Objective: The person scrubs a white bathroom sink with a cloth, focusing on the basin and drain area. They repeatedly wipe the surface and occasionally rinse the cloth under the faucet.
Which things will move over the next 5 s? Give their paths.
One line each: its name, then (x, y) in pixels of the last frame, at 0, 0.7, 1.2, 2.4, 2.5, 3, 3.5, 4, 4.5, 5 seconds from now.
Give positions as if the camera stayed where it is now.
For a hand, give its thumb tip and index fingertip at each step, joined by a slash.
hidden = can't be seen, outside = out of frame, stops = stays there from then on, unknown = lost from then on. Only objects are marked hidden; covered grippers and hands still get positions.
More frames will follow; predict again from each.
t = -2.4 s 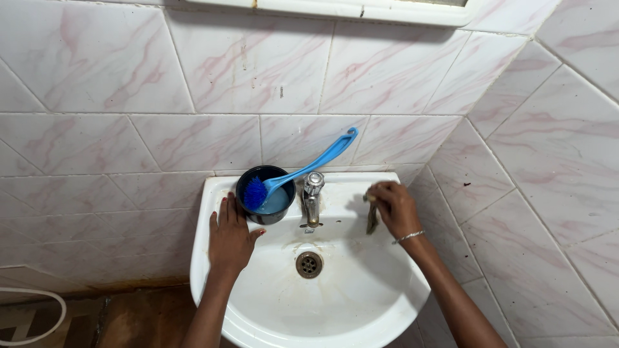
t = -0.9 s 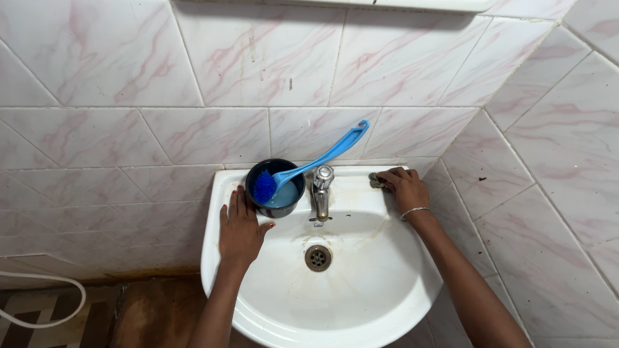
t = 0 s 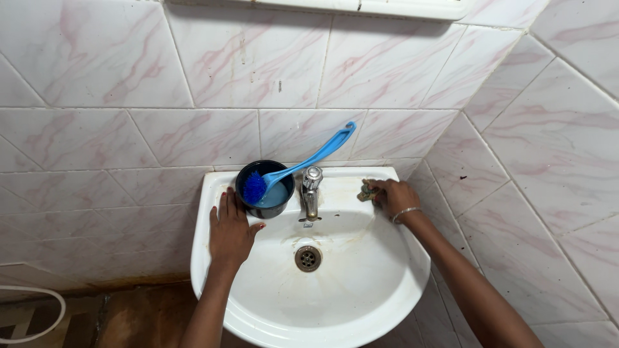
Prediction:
olive-green cleaning cloth: (368, 191) (366, 216) (344, 182) (336, 176) (343, 174) (332, 176) (372, 177) (403, 215) (388, 175) (410, 217)
right hand: (379, 197)/(370, 185) (378, 218)/(363, 211) (348, 184)/(339, 175) (333, 185)/(334, 172) (347, 180)/(348, 170) (329, 184)/(328, 172) (378, 181)/(377, 175) (404, 223)/(411, 218) (386, 179)/(397, 167) (412, 225)/(419, 213)

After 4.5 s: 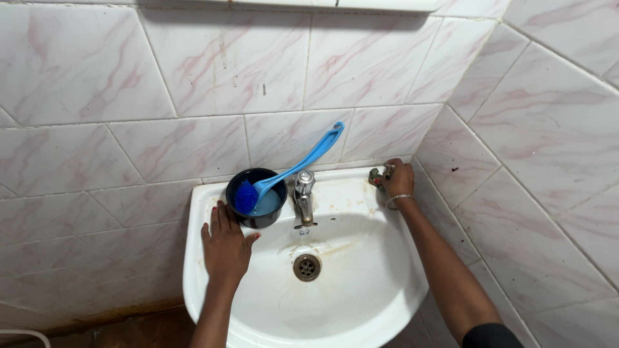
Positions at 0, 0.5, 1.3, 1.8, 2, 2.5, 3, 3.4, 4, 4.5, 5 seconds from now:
olive-green cleaning cloth: (379, 175) (405, 215) (375, 174) (397, 223) (402, 242) (377, 216) (367, 205) (370, 191) (345, 183) (347, 188) (371, 175)
left hand: (257, 235)/(227, 207) (255, 235)/(226, 208) (247, 236)/(229, 211) (239, 250)/(225, 219) (244, 259)/(231, 223) (230, 258)/(230, 223) (234, 249)/(231, 219) (236, 248)/(229, 218) (239, 246)/(231, 216) stops
right hand: (377, 179)/(387, 167) (407, 222)/(413, 210) (377, 181)/(381, 166) (401, 231)/(398, 219) (404, 251)/(394, 234) (382, 210)/(384, 194) (359, 213)/(361, 198) (369, 179)/(372, 175) (350, 190)/(345, 182) (329, 228)/(338, 191) (364, 188)/(369, 177)

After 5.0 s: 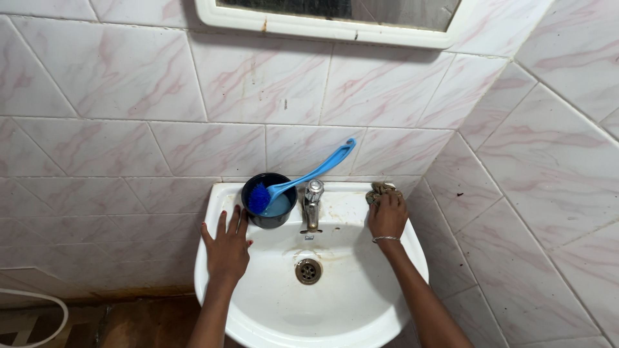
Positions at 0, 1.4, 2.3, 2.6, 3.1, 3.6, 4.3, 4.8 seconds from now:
olive-green cleaning cloth: (380, 192) (342, 196) (385, 221) (378, 197) (376, 230) (401, 214) (386, 211) (404, 267)
right hand: (372, 204)/(378, 194) (345, 208)/(340, 195) (386, 231)/(386, 218) (378, 207)/(374, 189) (383, 246)/(375, 228) (407, 229)/(397, 207) (391, 226)/(382, 214) (399, 284)/(401, 267)

